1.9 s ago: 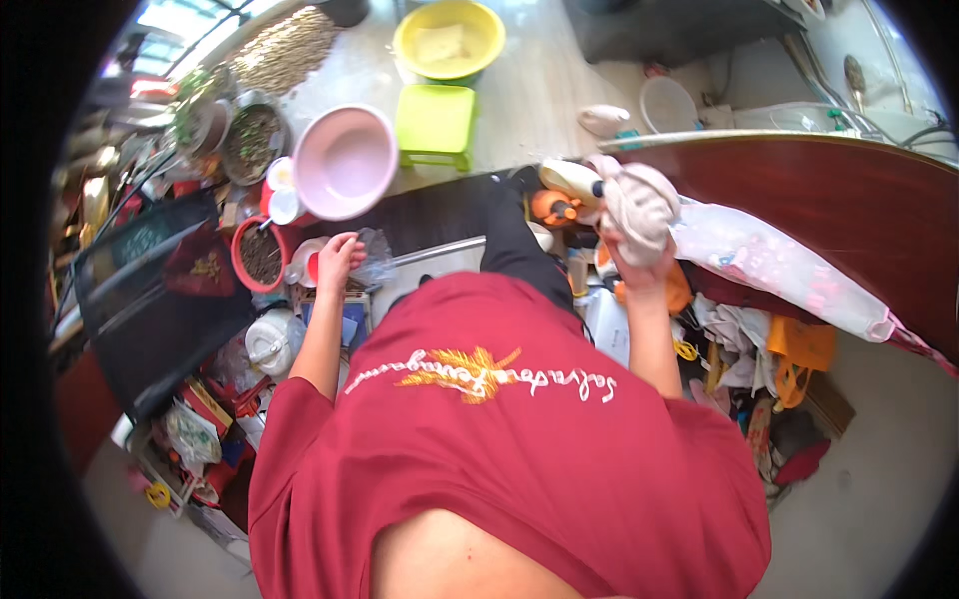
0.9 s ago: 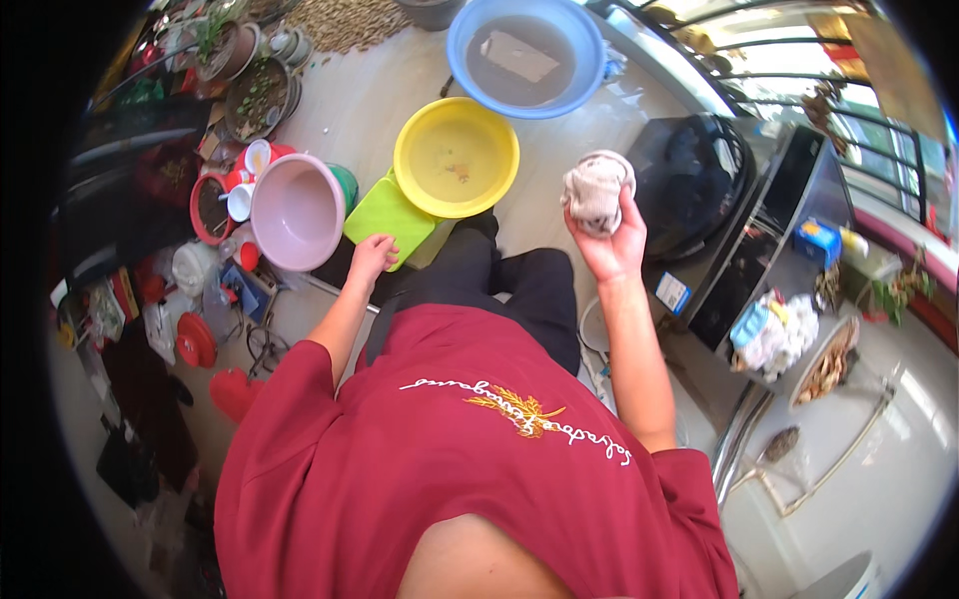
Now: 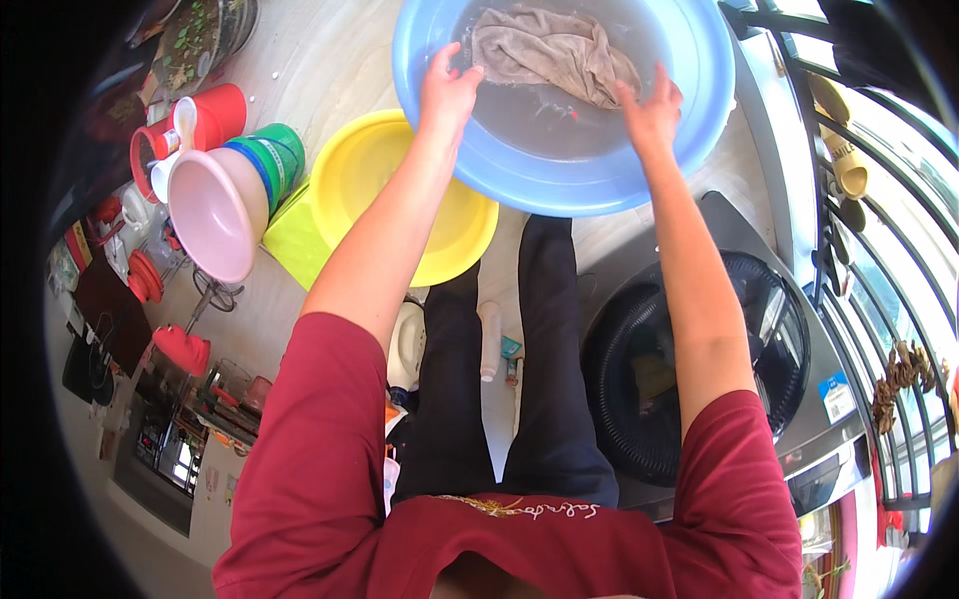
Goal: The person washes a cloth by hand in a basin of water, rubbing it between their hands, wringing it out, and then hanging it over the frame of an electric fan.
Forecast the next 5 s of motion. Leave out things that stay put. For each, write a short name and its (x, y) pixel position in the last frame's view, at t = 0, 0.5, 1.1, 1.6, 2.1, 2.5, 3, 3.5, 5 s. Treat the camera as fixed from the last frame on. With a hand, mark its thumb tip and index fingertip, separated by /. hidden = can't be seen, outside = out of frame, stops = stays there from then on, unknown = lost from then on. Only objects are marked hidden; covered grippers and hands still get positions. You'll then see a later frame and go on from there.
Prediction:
pale pinkish-beige cloth: (551, 54) (556, 42) (548, 74) (537, 51) (520, 94) (563, 67) (547, 45) (548, 88) (577, 46)
left hand: (483, 65)/(461, 47) (517, 56)/(502, 48) (520, 49)/(552, 55) (496, 46)/(466, 50) (497, 45)/(540, 60) (537, 43)/(524, 29) (524, 42)/(530, 50) (520, 81)/(527, 77) (479, 30)/(473, 16)
right hand: (617, 87)/(654, 66) (595, 87)/(588, 63) (518, 91)/(538, 79) (590, 81)/(599, 60) (468, 144)/(497, 125) (613, 60)/(625, 61) (543, 86)/(552, 84) (581, 64)/(577, 72) (693, 52)/(693, 65)

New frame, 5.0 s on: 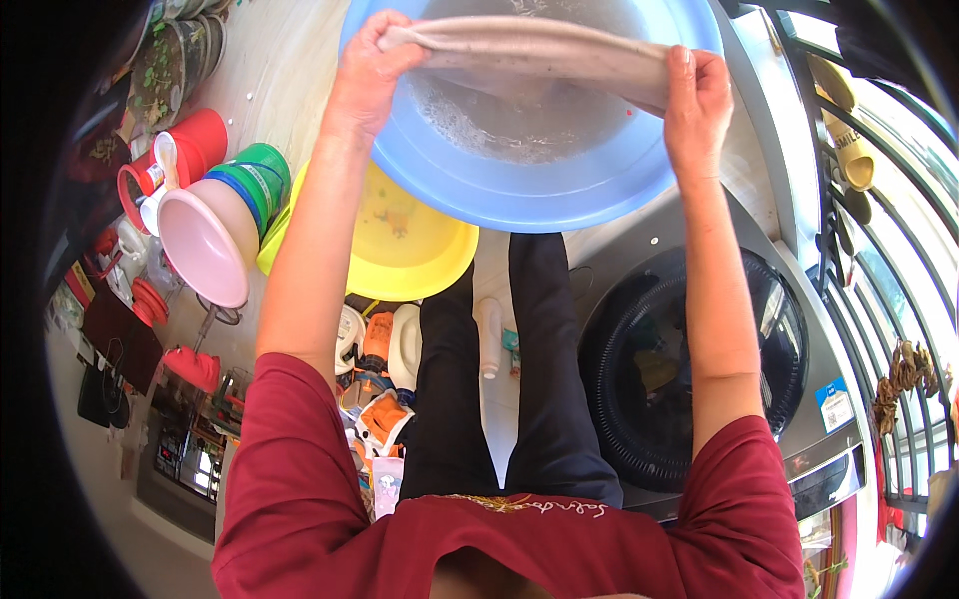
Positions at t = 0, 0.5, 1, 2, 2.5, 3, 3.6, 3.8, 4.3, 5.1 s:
pale pinkish-beige cloth: (536, 52) (537, 53) (563, 90) (539, 26) (528, 52) (521, 73) (500, 95) (508, 93) (506, 97) (514, 97)
left hand: (427, 46)/(419, 31) (430, 60)/(452, 29) (480, 107)/(511, 91) (446, 38)/(457, 20) (469, 89)/(468, 79) (445, 59)/(433, 56) (459, 72)/(499, 42) (446, 61)/(500, 37) (478, 76)/(501, 53) (462, 79)/(498, 65)
right hand: (672, 47)/(674, 61) (585, 122)/(564, 92) (567, 145)/(551, 132) (612, 83)/(606, 57) (587, 118)/(580, 102) (576, 121)/(582, 103) (604, 96)/(594, 77) (595, 50)/(549, 55) (512, 151)/(540, 95) (527, 149)/(549, 98)

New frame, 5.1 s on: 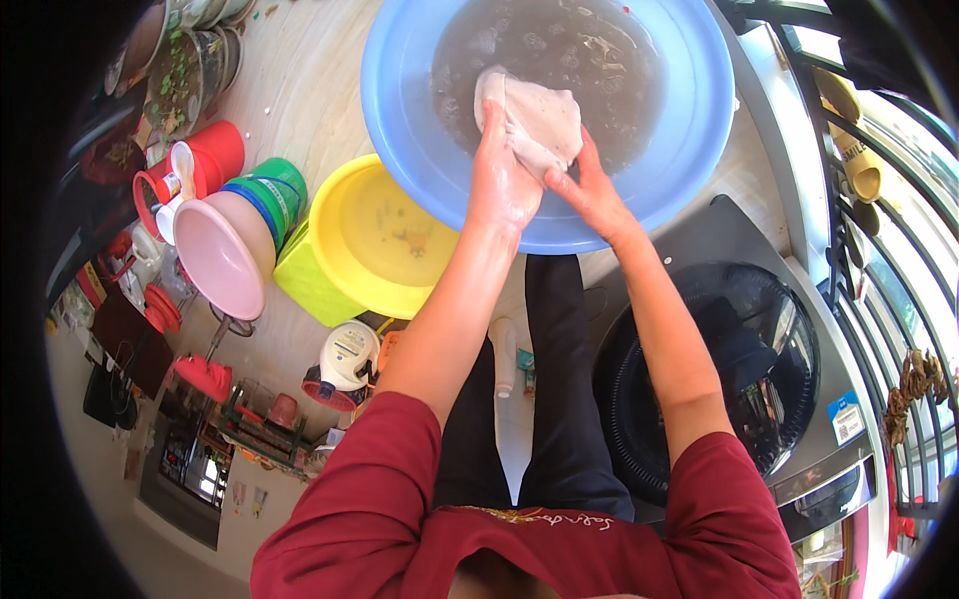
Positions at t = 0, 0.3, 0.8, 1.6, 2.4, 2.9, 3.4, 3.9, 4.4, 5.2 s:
pale pinkish-beige cloth: (533, 120) (524, 132) (533, 101) (538, 139) (556, 60) (536, 96) (553, 68) (505, 102) (538, 91) (525, 110)
left hand: (483, 102)/(517, 88) (475, 124)/(529, 110) (496, 82)/(511, 72) (522, 79)/(560, 77) (512, 59)/(501, 67) (528, 71)/(543, 72) (495, 67)/(491, 76) (513, 83)/(527, 75) (497, 64)/(478, 60) (503, 74)/(523, 83)
right hand: (546, 172)/(566, 121) (599, 124)/(571, 113) (585, 168)/(602, 123) (515, 224)/(511, 172) (583, 103)/(589, 77) (508, 116)/(536, 109) (593, 103)/(608, 76) (473, 151)/(495, 116) (573, 108)/(588, 76) (516, 96)/(537, 83)

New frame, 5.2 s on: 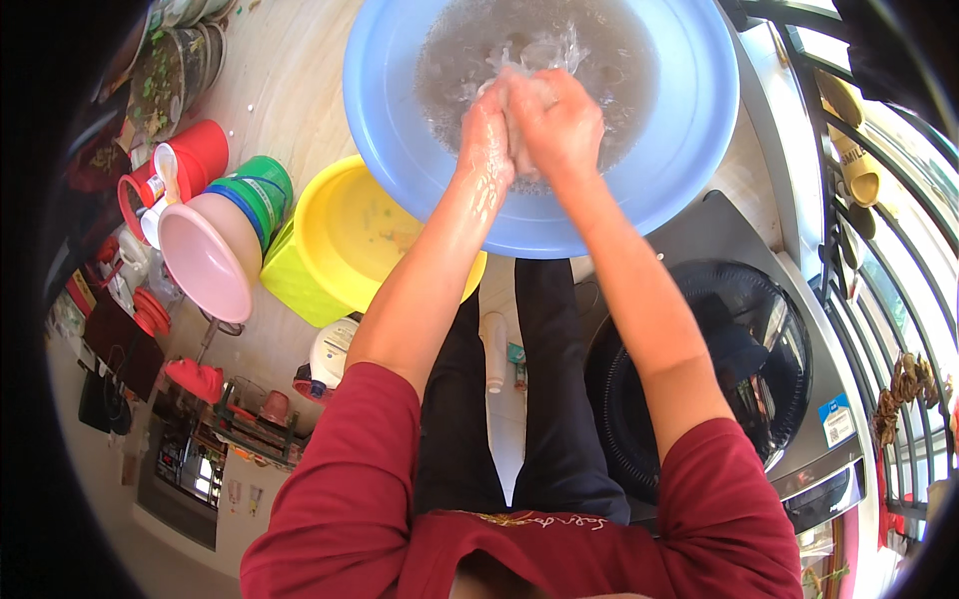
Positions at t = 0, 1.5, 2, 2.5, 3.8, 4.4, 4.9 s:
pale pinkish-beige cloth: (518, 108) (503, 81) (473, 117) (505, 94) (496, 96) (473, 130) (513, 93)
left hand: (496, 69)/(517, 79) (424, 63)/(434, 67) (481, 105)/(481, 77) (444, 69)/(462, 65) (460, 77)/(449, 66) (450, 108)/(477, 90) (461, 90)/(446, 80)
right hand: (509, 94)/(532, 80) (557, 116)/(564, 89) (420, 207)/(429, 160) (539, 100)/(559, 66) (520, 136)/(527, 102) (424, 189)/(447, 152) (538, 133)/(555, 104)

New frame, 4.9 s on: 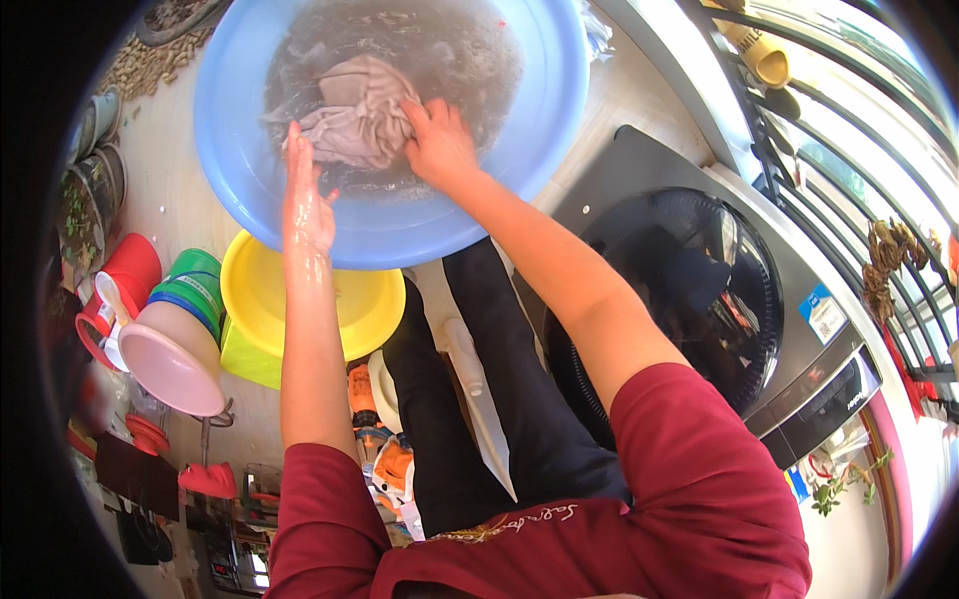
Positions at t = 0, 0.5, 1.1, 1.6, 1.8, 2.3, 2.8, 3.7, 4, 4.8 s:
pale pinkish-beige cloth: (360, 114) (310, 188) (344, 127) (330, 173) (332, 173) (343, 111) (324, 166) (380, 65) (347, 144) (432, 147)
left hand: (303, 135)/(298, 128) (273, 176)/(319, 135) (287, 148)/(296, 141) (314, 129)/(341, 115) (318, 144)/(337, 128) (287, 137)/(292, 128) (314, 127)/(338, 114) (329, 137)/(340, 139) (301, 106)/(370, 95) (384, 155)/(418, 127)
right hand: (400, 140)/(407, 106) (305, 290)/(284, 218) (392, 119)/(396, 82) (326, 267)/(303, 226) (319, 228)/(321, 189) (402, 112)/(403, 74) (320, 259)/(297, 230) (433, 73)/(424, 46) (388, 208)/(339, 204) (450, 61)/(411, 66)

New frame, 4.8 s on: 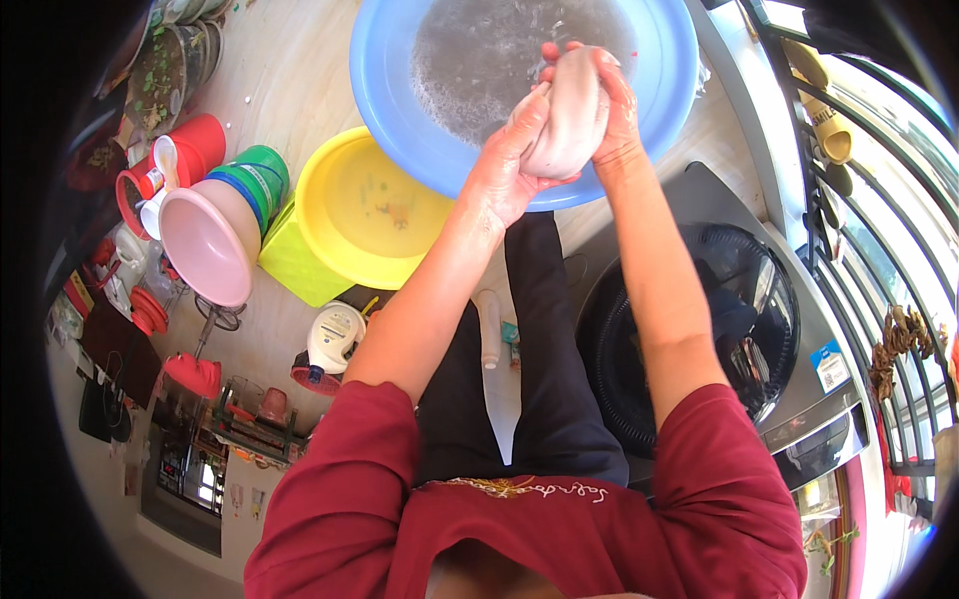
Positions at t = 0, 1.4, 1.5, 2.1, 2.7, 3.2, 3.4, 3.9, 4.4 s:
pale pinkish-beige cloth: (569, 114) (532, 124) (533, 125) (540, 136) (547, 196) (425, 305) (404, 355) (436, 451) (451, 454)
left hand: (542, 102)/(558, 95) (559, 156)/(557, 138) (552, 150)/(549, 136) (516, 163)/(501, 130) (493, 227)/(478, 161) (295, 336)/(349, 257) (221, 339)/(288, 282) (360, 516)/(368, 392) (344, 512)/(368, 419)
right hand: (604, 55)/(570, 47) (512, 76)/(517, 85) (513, 81)/(519, 88) (567, 92)/(537, 92) (672, 170)/(571, 123) (542, 337)/(496, 224) (583, 349)/(529, 259) (645, 411)/(512, 320) (647, 430)/(541, 300)

